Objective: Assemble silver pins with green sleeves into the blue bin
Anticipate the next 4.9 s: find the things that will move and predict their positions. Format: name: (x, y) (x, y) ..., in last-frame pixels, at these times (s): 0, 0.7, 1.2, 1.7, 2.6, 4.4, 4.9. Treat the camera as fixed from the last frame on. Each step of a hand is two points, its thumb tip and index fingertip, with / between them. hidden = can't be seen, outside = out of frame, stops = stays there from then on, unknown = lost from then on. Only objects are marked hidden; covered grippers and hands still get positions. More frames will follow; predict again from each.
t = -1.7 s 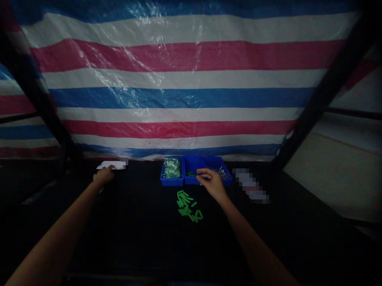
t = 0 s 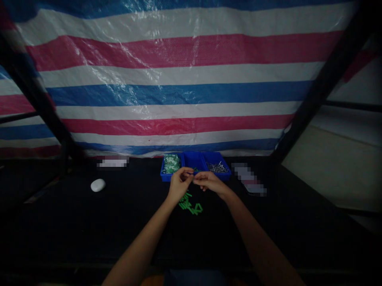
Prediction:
right hand: (194, 182)/(194, 182) (195, 177)/(194, 176) (195, 177)/(193, 174) (197, 174)/(196, 171) (196, 174)/(195, 172) (193, 179)/(191, 177) (191, 200)/(188, 194)

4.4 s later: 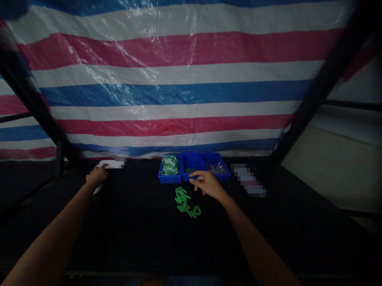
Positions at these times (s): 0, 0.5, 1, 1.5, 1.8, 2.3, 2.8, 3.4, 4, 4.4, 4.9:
green sleeve: hidden hidden (186, 194) (193, 178) (193, 177) (193, 177) (193, 177) (193, 174) (192, 173) (192, 176) (194, 172)
right hand: (191, 181)/(189, 178) (190, 203)/(186, 197) (189, 197)/(188, 196) (192, 182)/(192, 184) (193, 179)/(192, 180) (193, 176)/(193, 178) (193, 179)/(193, 177) (195, 174)/(195, 173) (195, 174)/(195, 174) (191, 181)/(194, 180) (195, 173)/(196, 172)

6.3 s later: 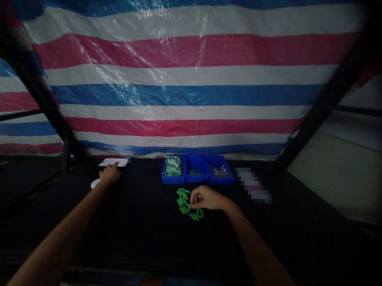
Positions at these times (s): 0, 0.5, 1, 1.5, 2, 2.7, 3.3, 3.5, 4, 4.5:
green sleeve: (190, 207) (191, 189) (198, 179) (198, 180) (199, 180) (198, 177) (197, 179) (197, 180) (201, 172) (200, 171)
left hand: (119, 170)/(118, 162) (179, 161)/(174, 150) (197, 182)/(200, 178) (197, 181)/(199, 179) (200, 183)/(199, 182) (198, 181)/(198, 180) (195, 180)/(197, 177) (196, 180)/(198, 178) (160, 169)/(159, 164) unknown
right hand: (192, 210)/(192, 206) (192, 194)/(189, 190) (198, 182)/(196, 180) (198, 183)/(196, 181) (201, 179)/(197, 174) (201, 177)/(198, 175) (199, 184)/(196, 176) (198, 185)/(195, 177) (202, 175)/(199, 169) (203, 172)/(202, 168)

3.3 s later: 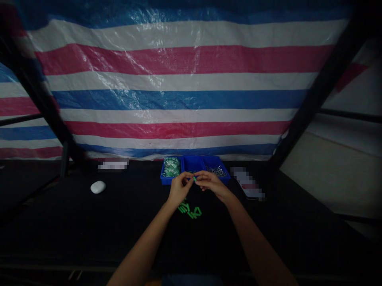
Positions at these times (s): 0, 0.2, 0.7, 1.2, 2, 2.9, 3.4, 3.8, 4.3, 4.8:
green sleeve: (195, 179) (195, 180) (198, 172) (198, 171) hidden hidden hidden hidden hidden hidden
green sleeve: hidden hidden hidden hidden hidden (194, 203) (192, 198) (197, 174) (193, 178) (195, 179)
left hand: (193, 180)/(195, 177) (194, 180)/(195, 178) (159, 170)/(158, 165) unknown
right hand: (197, 183)/(194, 176) (195, 185)/(193, 177) (199, 175)/(197, 169) (200, 172)/(199, 168) (194, 199)/(191, 194) (196, 206)/(194, 202) (194, 199)/(195, 198) (199, 176)/(199, 176) (195, 179)/(194, 179) (195, 180)/(194, 179)

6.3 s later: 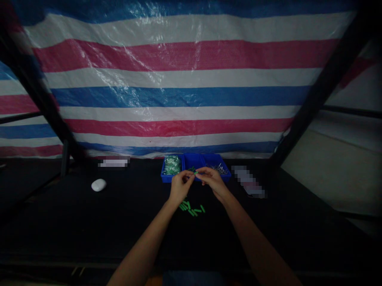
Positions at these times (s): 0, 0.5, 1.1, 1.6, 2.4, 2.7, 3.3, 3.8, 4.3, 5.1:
left hand: (195, 176)/(195, 175) (193, 176)/(195, 172) (162, 165)/(154, 158) (130, 160)/(105, 161) unknown
right hand: (197, 176)/(196, 173) (195, 177)/(195, 176) (196, 173)/(198, 173) (199, 170)/(199, 167) (197, 172)/(196, 170) (198, 171)/(197, 170) (197, 174)/(196, 172) (197, 202)/(193, 195) (193, 199)/(190, 192) (189, 188)/(188, 188)

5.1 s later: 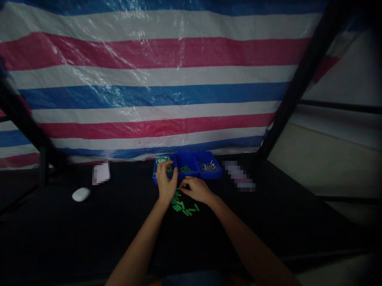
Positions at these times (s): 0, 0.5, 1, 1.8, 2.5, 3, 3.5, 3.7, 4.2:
green sleeve: (178, 188) (184, 173) (181, 172) (186, 172) (185, 171) (185, 173) (188, 169) hidden hidden
left hand: (176, 169)/(174, 163) (182, 172)/(183, 171) (179, 168)/(180, 168) (188, 175)/(185, 171) (186, 174)/(182, 169) (185, 175)/(184, 168) (100, 185)/(91, 179) (99, 188)/(88, 179) (102, 188)/(93, 178)
right hand: (182, 189)/(181, 188) (186, 174)/(185, 174) (183, 175)/(182, 175) (187, 172)/(185, 171) (189, 171)/(189, 171) (185, 177)/(188, 175) (190, 170)/(191, 170) (188, 171)/(188, 169) (187, 208)/(182, 197)

